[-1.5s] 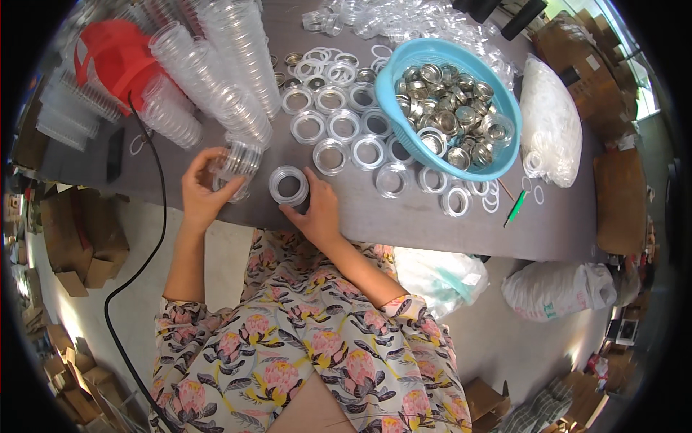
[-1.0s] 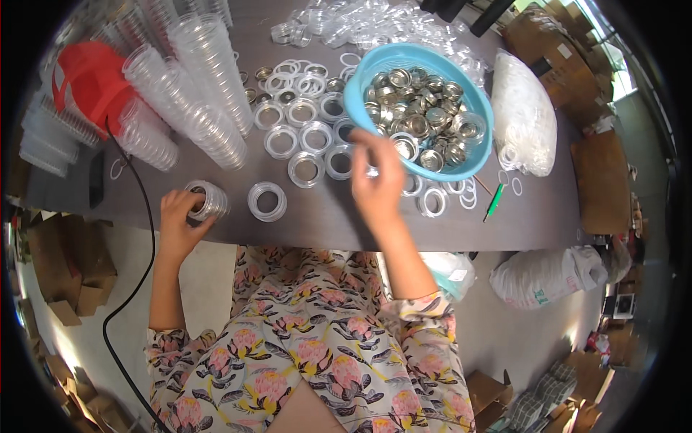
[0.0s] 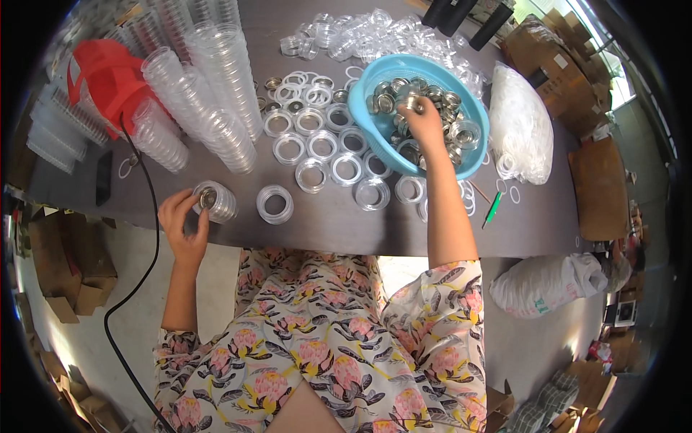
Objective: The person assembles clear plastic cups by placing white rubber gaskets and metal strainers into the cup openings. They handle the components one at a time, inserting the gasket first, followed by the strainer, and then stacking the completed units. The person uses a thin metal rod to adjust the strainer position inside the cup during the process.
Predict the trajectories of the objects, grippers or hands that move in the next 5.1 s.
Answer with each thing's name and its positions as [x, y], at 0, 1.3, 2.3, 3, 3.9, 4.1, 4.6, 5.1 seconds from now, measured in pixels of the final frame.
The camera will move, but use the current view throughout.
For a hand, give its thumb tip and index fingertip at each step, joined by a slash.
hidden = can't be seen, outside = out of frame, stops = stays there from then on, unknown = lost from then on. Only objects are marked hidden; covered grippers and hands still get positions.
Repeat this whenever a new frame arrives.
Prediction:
clear plastic cup: [275, 204] [275, 204] [224, 189] [202, 196] [202, 196] [202, 196] hidden hidden
clear plastic cup: hidden hidden [272, 209] [272, 209] [272, 209] [272, 209] [222, 188] [197, 196]
handful of metal strainers: [411, 104] [325, 167] [318, 191] [288, 220] [315, 219] stops
round metal strainer: hidden [280, 190] [219, 187] [201, 196] [201, 196] [201, 196] hidden hidden
round metal strainer: hidden hidden hidden [280, 206] [266, 199] [273, 210] [217, 185] [196, 196]
left hand: [204, 210]/[197, 196] [275, 202]/[274, 195] [225, 212]/[222, 199] [266, 218]/[267, 200] [268, 220]/[268, 210] [272, 231]/[275, 221] [220, 215]/[222, 201] [216, 213]/[173, 194]
right hand: [403, 106]/[414, 100] [344, 174]/[323, 163] [338, 202]/[318, 193] [299, 226]/[285, 213] [317, 202]/[306, 203] [320, 200]/[311, 203] [325, 205]/[316, 207] [324, 206]/[315, 208]

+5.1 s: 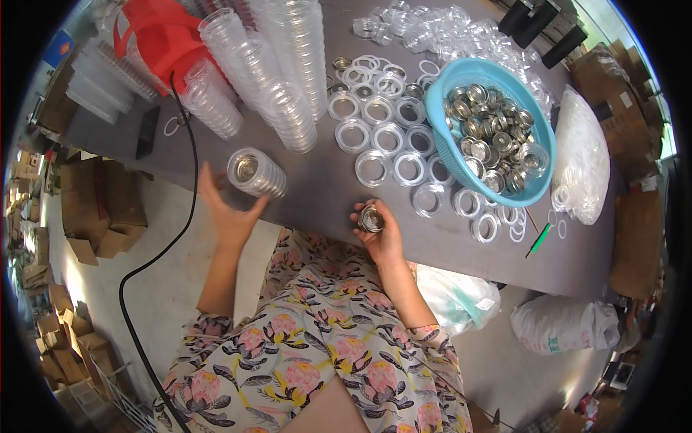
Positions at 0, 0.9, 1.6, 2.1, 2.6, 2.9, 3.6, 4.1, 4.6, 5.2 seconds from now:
stack of clear cups fitted with strainers: [257, 174] [242, 147] stops
clear plastic cup: [248, 169] [232, 138] hidden hidden hidden hidden hidden hidden hidden hidden
handful of metal strainers: [371, 218] [338, 211] [346, 215] [346, 214] [325, 218] [337, 224] [351, 221] [373, 221] [370, 223] [366, 226]
round metal strainer: [247, 169] [230, 136] [230, 136] [230, 136] [230, 136] [230, 136] hidden hidden hidden hidden
round metal strainer: hidden hidden [284, 94] [242, 90] [298, 165] [300, 179] [222, 124] hidden hidden hidden
small stack of clear cups: [288, 109] [288, 109] [288, 109] [264, 100] [314, 178] [318, 192] [336, 195] [345, 195] [328, 172] [373, 182]
left hand: [264, 189]/[221, 163] [325, 226]/[332, 212] [282, 114]/[282, 101] [234, 101]/[238, 92] [301, 186]/[301, 175] [296, 188]/[298, 180] [227, 142]/[226, 129] [199, 141]/[197, 132] [297, 199]/[294, 182] [186, 143]/[188, 134]
right hand: [380, 202]/[370, 202] [353, 184]/[330, 195] [355, 190]/[340, 200] [354, 190]/[340, 200] [323, 196]/[315, 196] [335, 204]/[325, 208] [353, 203]/[342, 207] [372, 203]/[369, 199] [326, 206]/[321, 196] [374, 203]/[366, 203]

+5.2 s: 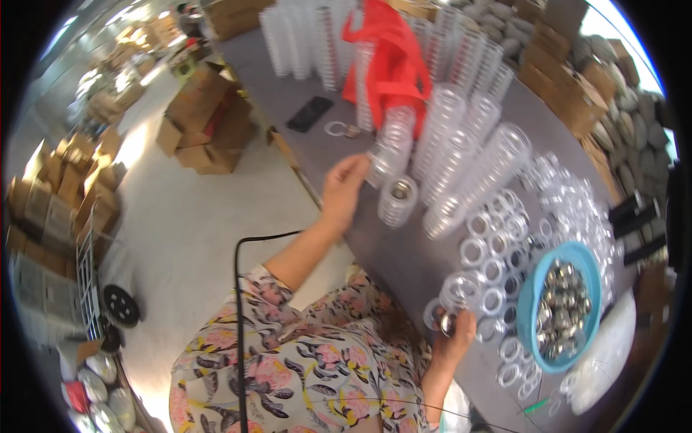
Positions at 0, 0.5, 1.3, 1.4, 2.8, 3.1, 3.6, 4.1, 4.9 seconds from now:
handful of metal strainers: [447, 323] [442, 327] [442, 329] [447, 328] [446, 326] [446, 328] [453, 331] [457, 356] hidden
small stack of clear cups: [461, 292] [448, 296] [414, 282] [413, 276] [400, 278] [408, 255] [396, 174] hidden hidden
clear plastic cup: [437, 315] [437, 315] [437, 315] [437, 315] [437, 315] [437, 315] [437, 315] [439, 311] [428, 288]
round metal strainer: hidden hidden hidden hidden [411, 281] [420, 258] [404, 175] [405, 180] [405, 180]
thin copper-colored rod: [543, 385] [543, 385] [543, 385] [543, 385] [543, 385] [543, 385] [543, 385] [543, 385] [561, 395]
left hand: [369, 167]/[373, 160] [394, 197]/[398, 187] [412, 305]/[439, 277] [410, 300]/[437, 272] [396, 292]/[403, 289] [399, 240]/[418, 243] [394, 193]/[395, 181] [419, 326]/[435, 320] [423, 273]/[429, 279]
right hand: [464, 310]/[456, 306] [456, 314]/[450, 304] [454, 314]/[440, 309] [460, 315]/[445, 309] [467, 313]/[451, 309] [467, 316]/[451, 311] [471, 319]/[459, 314] [472, 341]/[469, 336] [540, 380]/[541, 378]

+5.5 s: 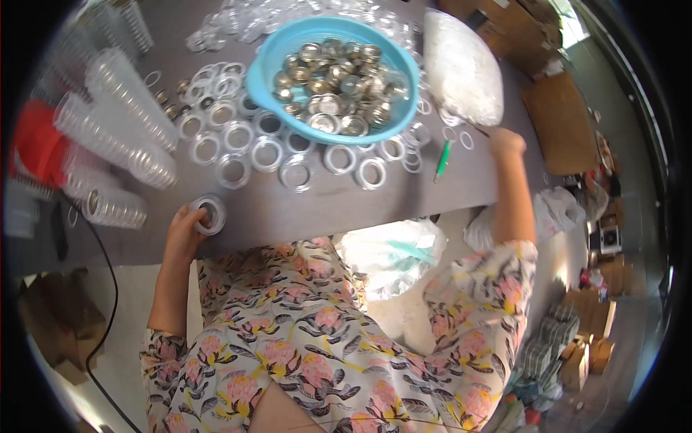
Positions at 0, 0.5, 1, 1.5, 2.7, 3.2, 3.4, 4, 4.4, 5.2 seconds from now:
handful of metal strainers: hidden [300, 229] [267, 219] [238, 217] [261, 221] [248, 224] [253, 212] [258, 206] [260, 228] [276, 223]
clear plastic cup: [208, 214] [214, 208] [229, 220] [230, 224] [235, 219] [231, 221] [232, 218] [235, 217] [237, 219] [196, 203]
thin copper-colored rod: [476, 129] [311, 212] [287, 183] [243, 168] [290, 182] [275, 182] [282, 178] [279, 160] [297, 191] [300, 197]
left hand: [202, 208]/[203, 207] [227, 226]/[203, 193] [244, 237]/[219, 210] [245, 235]/[220, 209] [246, 238]/[225, 218] [246, 236]/[218, 208] [248, 237]/[219, 209] [248, 237]/[222, 209] [247, 235]/[220, 205] [219, 224]/[205, 186]
right hand: [495, 142]/[497, 141] [288, 201]/[278, 209] [252, 200]/[253, 213] [222, 198]/[224, 212] [249, 200]/[248, 214] [237, 206]/[236, 220] [241, 194]/[243, 207] [242, 187]/[247, 202] [252, 202]/[250, 215] [286, 194]/[268, 198]

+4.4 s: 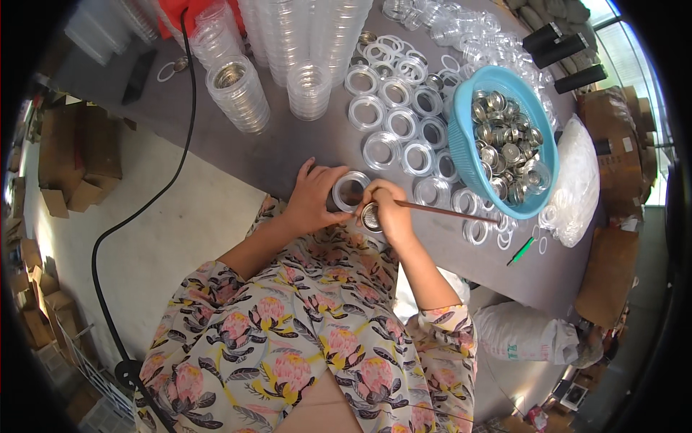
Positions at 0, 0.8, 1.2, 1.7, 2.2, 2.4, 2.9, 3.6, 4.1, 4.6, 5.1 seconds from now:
clear plastic cup: [350, 192] [329, 155] [333, 146] [325, 140] [215, 66] [226, 68] [220, 71] stops
round metal strainer: hidden [380, 217] [332, 146] [321, 137] [216, 63] [227, 64] [219, 69] stops
thin copper-colored rod: [430, 209] [416, 210] stops
handful of metal strainers: hidden hidden hidden hidden hidden hidden hidden hidden [418, 189] [366, 206] [363, 207]
white rubber gasket: hidden hidden hidden hidden hidden hidden hidden hidden [427, 213] [375, 224] [372, 228]
round metal strainer: hidden hidden hidden hidden hidden hidden hidden hidden hidden [343, 135] [306, 77]
left hand: [349, 211]/[343, 169] [336, 187]/[350, 146] [330, 174]/[340, 162] [314, 155]/[318, 145] [216, 86]/[216, 72] [223, 87]/[226, 65] [266, 140]/[269, 119] [285, 162]/[289, 151] [369, 215]/[385, 202] [334, 148]/[335, 137] [308, 94]/[307, 85]
right hand: [379, 189]/[370, 198] [406, 199]/[385, 191] [385, 186]/[363, 174] [378, 193]/[361, 183] [384, 195]/[371, 187] [466, 168]/[458, 162] [477, 173]/[483, 152] [484, 165]/[479, 154] [439, 161]/[429, 158] [383, 184]/[364, 179] [378, 189]/[363, 185]

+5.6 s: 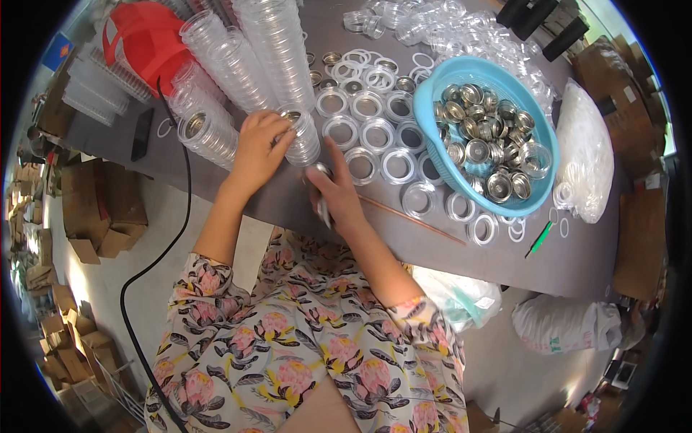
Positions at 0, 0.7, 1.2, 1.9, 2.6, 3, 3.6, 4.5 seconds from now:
handful of metal strainers: [320, 186] [314, 187] [311, 198] [329, 207] [326, 199] [320, 197] [314, 200] [328, 200]
white rubber gasket: [324, 213] [327, 213] [321, 224] [321, 209] [316, 203] [312, 201] [304, 201] [309, 194]
round metal strainer: [290, 117] [194, 111] [189, 119] [189, 119] [189, 119] hidden hidden hidden
clear plastic cup: [292, 122] [196, 114] [190, 121] [190, 121] [190, 121] hidden hidden hidden
round metal strainer: hidden [312, 176] [302, 172] [307, 153] [311, 135] [230, 107] [191, 109] [184, 114]
clear plastic cup: hidden [296, 137] [296, 137] [302, 138] [307, 138] [228, 106] [190, 112] [186, 116]
left hand: [291, 135]/[292, 126] [198, 135]/[195, 119] [291, 183]/[294, 165] [309, 158]/[309, 139] [311, 158]/[308, 156] [213, 127]/[212, 113] [193, 130]/[192, 114] [303, 188]/[303, 173]
right hand: [312, 172]/[322, 147] [318, 173]/[305, 163] [304, 176]/[299, 171] [319, 172]/[340, 148] [309, 171]/[334, 144] [307, 167]/[324, 146] [299, 170]/[323, 143] [326, 164]/[320, 155]

